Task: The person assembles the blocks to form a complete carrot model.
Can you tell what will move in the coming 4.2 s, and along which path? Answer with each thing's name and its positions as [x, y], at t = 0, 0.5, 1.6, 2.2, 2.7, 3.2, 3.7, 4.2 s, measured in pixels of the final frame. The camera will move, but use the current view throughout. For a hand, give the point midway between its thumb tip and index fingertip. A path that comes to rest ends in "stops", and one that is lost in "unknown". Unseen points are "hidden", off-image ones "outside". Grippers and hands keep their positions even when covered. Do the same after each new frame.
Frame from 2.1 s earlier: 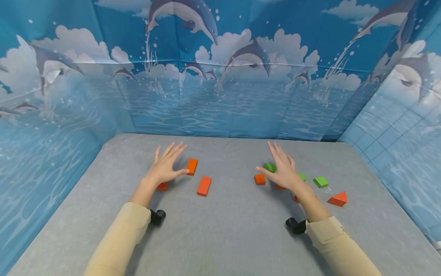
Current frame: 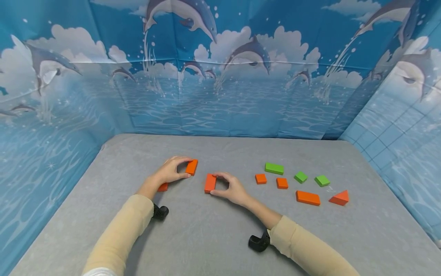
orange rectangular block: [210, 184] [234, 179] [241, 179] [241, 178] [241, 179] [241, 179] [241, 179] hidden
orange rectangular block: [192, 167] hidden [199, 166] [229, 178] stops
right hand: [219, 183] [243, 179] [249, 179] stops

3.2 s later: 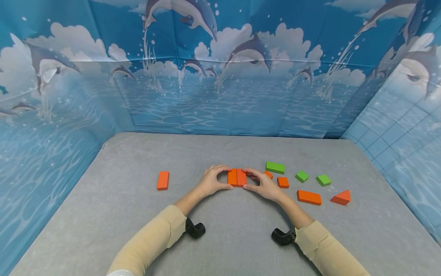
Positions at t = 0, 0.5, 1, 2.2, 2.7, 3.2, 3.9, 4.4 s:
orange rectangular block: [163, 180] [163, 180] [163, 180] [166, 179] [192, 172] [217, 175] [223, 177] [224, 177]
left hand: [240, 178] [220, 168] [181, 171] [174, 178] [199, 172] [225, 175] [231, 177] [230, 175]

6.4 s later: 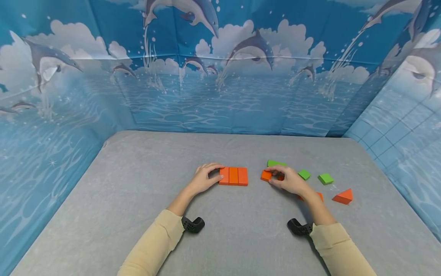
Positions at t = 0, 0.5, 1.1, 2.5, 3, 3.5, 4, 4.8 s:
small orange square block: [266, 176] [263, 175] [232, 187] stops
small orange square block: [281, 178] [281, 178] [281, 178] [281, 178] [281, 178] [281, 178] [284, 180] [251, 184]
right hand: [273, 176] [269, 175] [240, 187] [237, 188] [265, 175] [289, 178] [292, 180] [259, 185]

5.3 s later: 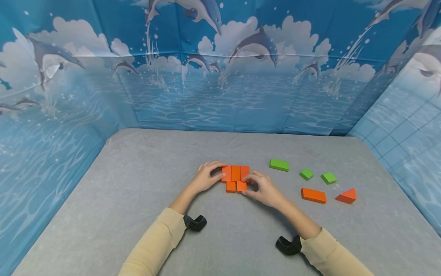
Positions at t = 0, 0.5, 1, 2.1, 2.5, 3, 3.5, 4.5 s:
orange rectangular block: [314, 195] [314, 195] [314, 195] [314, 195] [314, 195] [313, 195] [301, 191] [236, 198]
right hand: [249, 187] [248, 188] [248, 188] [316, 185] [326, 193] [323, 197] [311, 193] [246, 199]

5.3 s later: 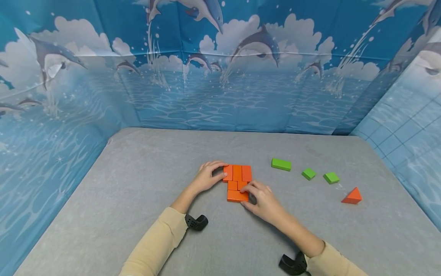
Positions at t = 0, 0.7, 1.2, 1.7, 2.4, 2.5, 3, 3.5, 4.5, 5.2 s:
orange triangular block: [353, 196] [353, 196] [353, 196] [353, 196] [353, 197] [353, 197] [328, 186] [269, 190] [238, 203] [237, 202]
right hand: [247, 198] [248, 198] [280, 181] [340, 184] [358, 198] [358, 197] [336, 188] [277, 194] [243, 206] [242, 205]

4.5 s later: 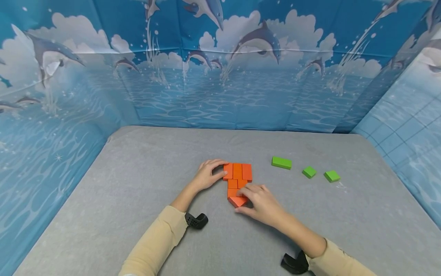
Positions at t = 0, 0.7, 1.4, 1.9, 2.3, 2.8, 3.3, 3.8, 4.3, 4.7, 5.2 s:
green rectangular block: [282, 163] [282, 163] [282, 163] [282, 163] [282, 163] [282, 163] [282, 162] [273, 158] [244, 156] [237, 158] [237, 159]
left hand: [234, 167] [234, 167] [236, 174] stops
right hand: [243, 205] [242, 204] [242, 203] [242, 203] [254, 183] [292, 158] [293, 163] [284, 159] [254, 155] [248, 157] [249, 156]

